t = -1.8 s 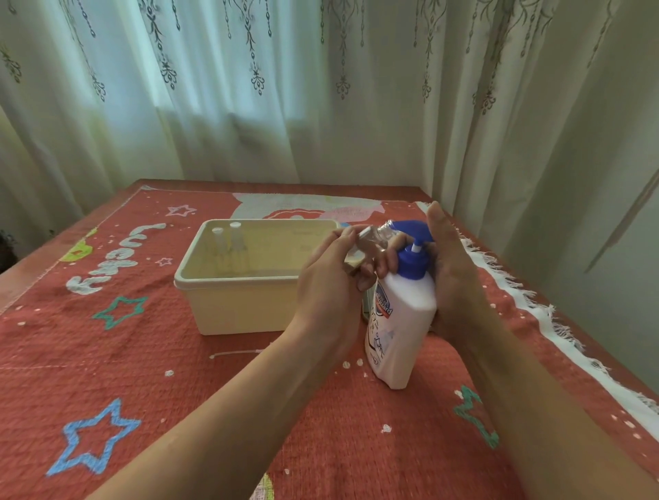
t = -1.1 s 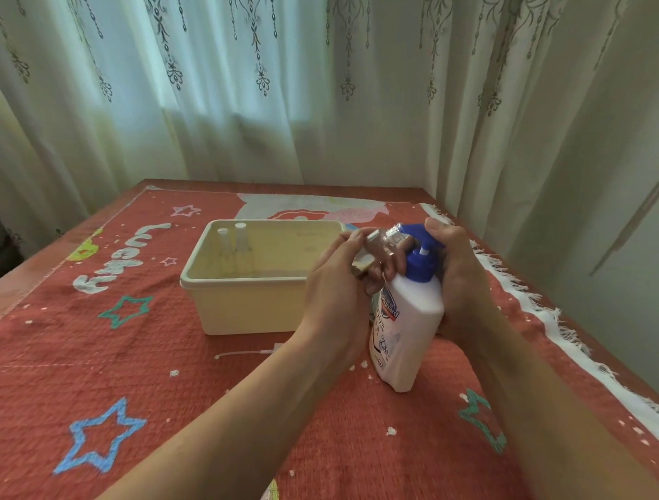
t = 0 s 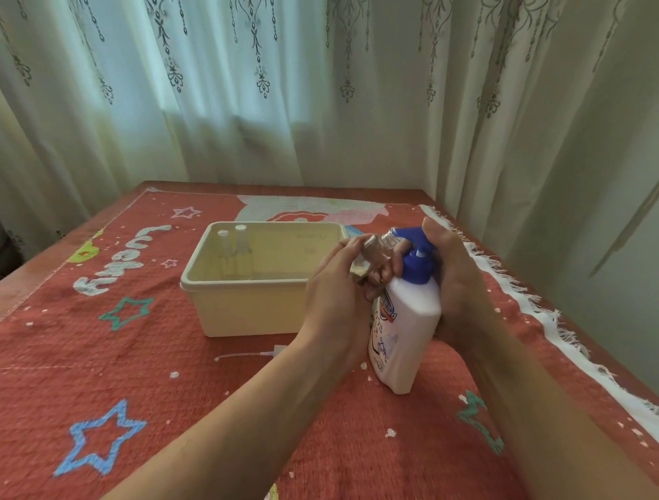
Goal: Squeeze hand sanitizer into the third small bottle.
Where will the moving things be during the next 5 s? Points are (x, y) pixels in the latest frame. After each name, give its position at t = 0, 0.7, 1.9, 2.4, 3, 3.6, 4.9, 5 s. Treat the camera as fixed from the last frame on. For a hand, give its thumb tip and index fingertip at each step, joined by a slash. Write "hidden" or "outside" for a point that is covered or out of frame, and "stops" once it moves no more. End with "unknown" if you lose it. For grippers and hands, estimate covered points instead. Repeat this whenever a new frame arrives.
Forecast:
small clear bottle: (372, 254) (371, 254) (371, 256) (366, 255) (355, 252) (359, 262) stops
left hand: (367, 244)/(379, 243) (366, 243)/(377, 241) (365, 246)/(376, 246) (361, 246)/(371, 248) (353, 241)/(366, 238) (357, 249)/(373, 248) (353, 250)/(367, 247) (351, 250)/(364, 245)
right hand: (415, 219)/(394, 271) (415, 218)/(393, 270) (413, 223)/(393, 272) (430, 215)/(388, 274) (414, 210)/(385, 264) (405, 216)/(380, 264) (427, 199)/(384, 260) (431, 211)/(387, 261)

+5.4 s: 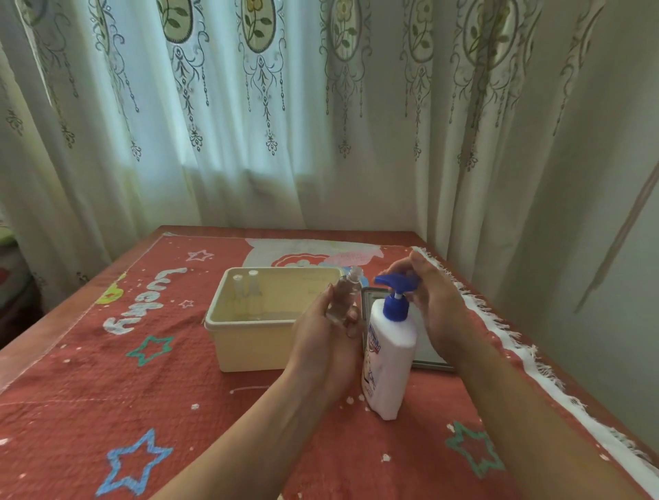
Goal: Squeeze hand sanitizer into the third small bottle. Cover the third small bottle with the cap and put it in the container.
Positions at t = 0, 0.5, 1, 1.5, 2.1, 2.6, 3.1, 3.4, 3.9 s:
small clear bottle: (343, 297) (305, 277) (238, 312) (218, 343) (219, 376) (209, 397) (224, 418) (243, 425) (248, 439)
white spray cap with tube: (266, 388) (266, 388) (266, 388) (266, 388) (291, 392) (288, 333) (271, 348) (262, 369) (269, 411)
left hand: (340, 289)/(353, 283) (299, 267)/(315, 261) (218, 291)/(270, 293) (237, 353)/(230, 345) (232, 382)/(226, 366) (224, 404)/(219, 389) (243, 423)/(241, 403) (259, 427)/(259, 407) (268, 440)/(273, 415)
right hand: (409, 248)/(386, 277) (327, 248)/(320, 259) (234, 285)/(250, 283) (214, 342)/(230, 331) (284, 387)/(291, 383) (264, 333)/(275, 320) (269, 351)/(256, 341) (257, 373)/(245, 362) (250, 383)/(281, 389)

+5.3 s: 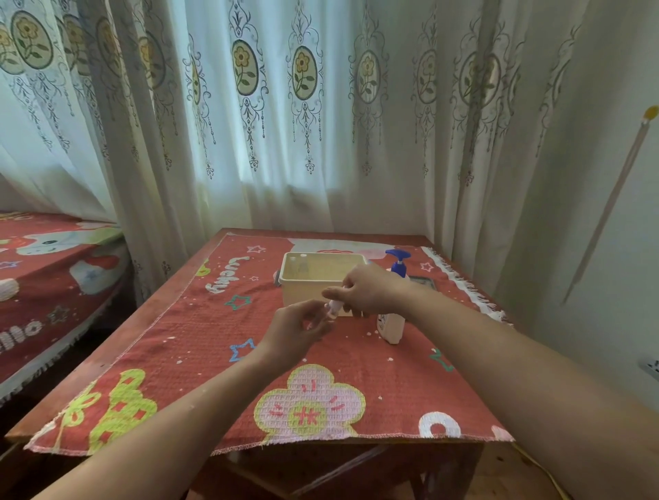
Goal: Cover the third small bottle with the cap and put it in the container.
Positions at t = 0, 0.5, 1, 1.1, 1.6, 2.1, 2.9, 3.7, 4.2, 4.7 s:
small clear bottle: (323, 316) (322, 314) (323, 309) (324, 309) hidden hidden (327, 247) (315, 276) (315, 267) (315, 266)
white spray cap with tube: (336, 304) (338, 295) (338, 290) (339, 291) hidden hidden (334, 227) (316, 260) stops
left hand: (332, 322)/(334, 314) (333, 318)/(333, 313) (330, 315)/(335, 305) (332, 314)/(335, 310) (334, 311)/(334, 312) (326, 268)/(333, 275) (322, 253)/(316, 240) (294, 273)/(293, 256) (301, 261)/(294, 251) (333, 255)/(329, 238)
right hand: (324, 292)/(344, 306) (327, 297)/(333, 293) (328, 296)/(328, 288) (331, 297)/(330, 293) (321, 280)/(332, 285) (337, 252)/(323, 231) (324, 229)/(332, 233) (313, 264)/(317, 263) (317, 251)/(321, 259) (348, 228)/(350, 229)

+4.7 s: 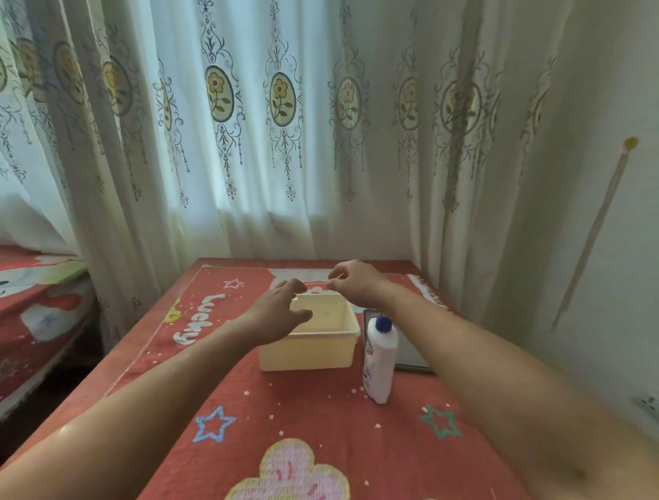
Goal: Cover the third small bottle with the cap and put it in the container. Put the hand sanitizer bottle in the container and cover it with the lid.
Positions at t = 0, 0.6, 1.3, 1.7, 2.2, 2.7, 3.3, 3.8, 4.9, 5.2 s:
white hand sanitizer bottle with blue pump: (379, 357) (379, 358) (358, 329) (327, 296) (306, 284) (305, 293) (306, 325) (308, 324) (325, 323) (325, 323)
gray container lid: (408, 350) (408, 350) (408, 350) (408, 350) (408, 350) (408, 350) (408, 350) (408, 350) (408, 350) (398, 339)
left hand: (311, 312)/(307, 290) (339, 338)/(335, 332) (356, 330)/(356, 296) (334, 290)/(306, 278) (313, 279)/(297, 277) (239, 289)/(249, 283) (258, 319)/(262, 304) (255, 317)/(265, 305) (382, 307)/(366, 328) (377, 306)/(358, 326)
right hand: (327, 281)/(329, 280) (360, 347)/(385, 334) (362, 311)/(352, 298) (325, 290)/(328, 266) (295, 303)/(310, 254) (301, 315)/(303, 275) (316, 334)/(302, 317) (303, 334)/(299, 323) (404, 359)/(401, 356) (404, 363)/(399, 350)

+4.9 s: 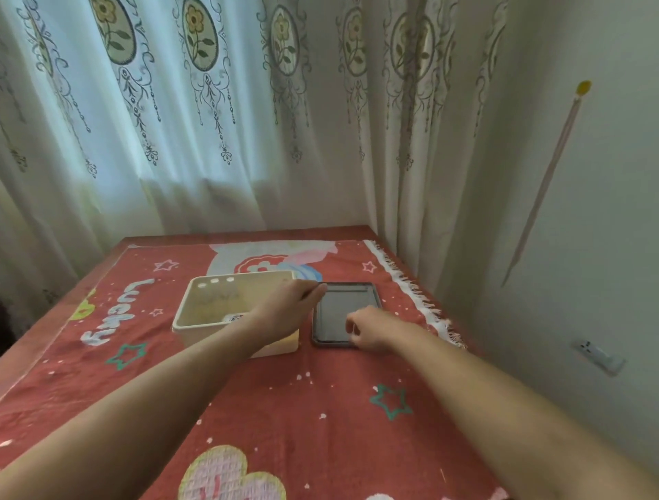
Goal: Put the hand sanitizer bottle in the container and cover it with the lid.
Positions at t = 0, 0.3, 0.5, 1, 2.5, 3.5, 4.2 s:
gray container lid: (347, 313) (350, 313) (351, 270) (289, 232) (253, 302) stops
left hand: (322, 284)/(305, 310) (318, 284)/(295, 309) (294, 266)/(289, 287) (232, 234)/(224, 219) (222, 290)/(208, 277) (194, 296)/(178, 306) (235, 297)/(223, 276)
right hand: (353, 336)/(351, 333) (354, 340)/(350, 326) (373, 264)/(365, 249) (351, 223)/(354, 222) (262, 285)/(280, 268) (290, 290)/(298, 291) (249, 293)/(264, 273)

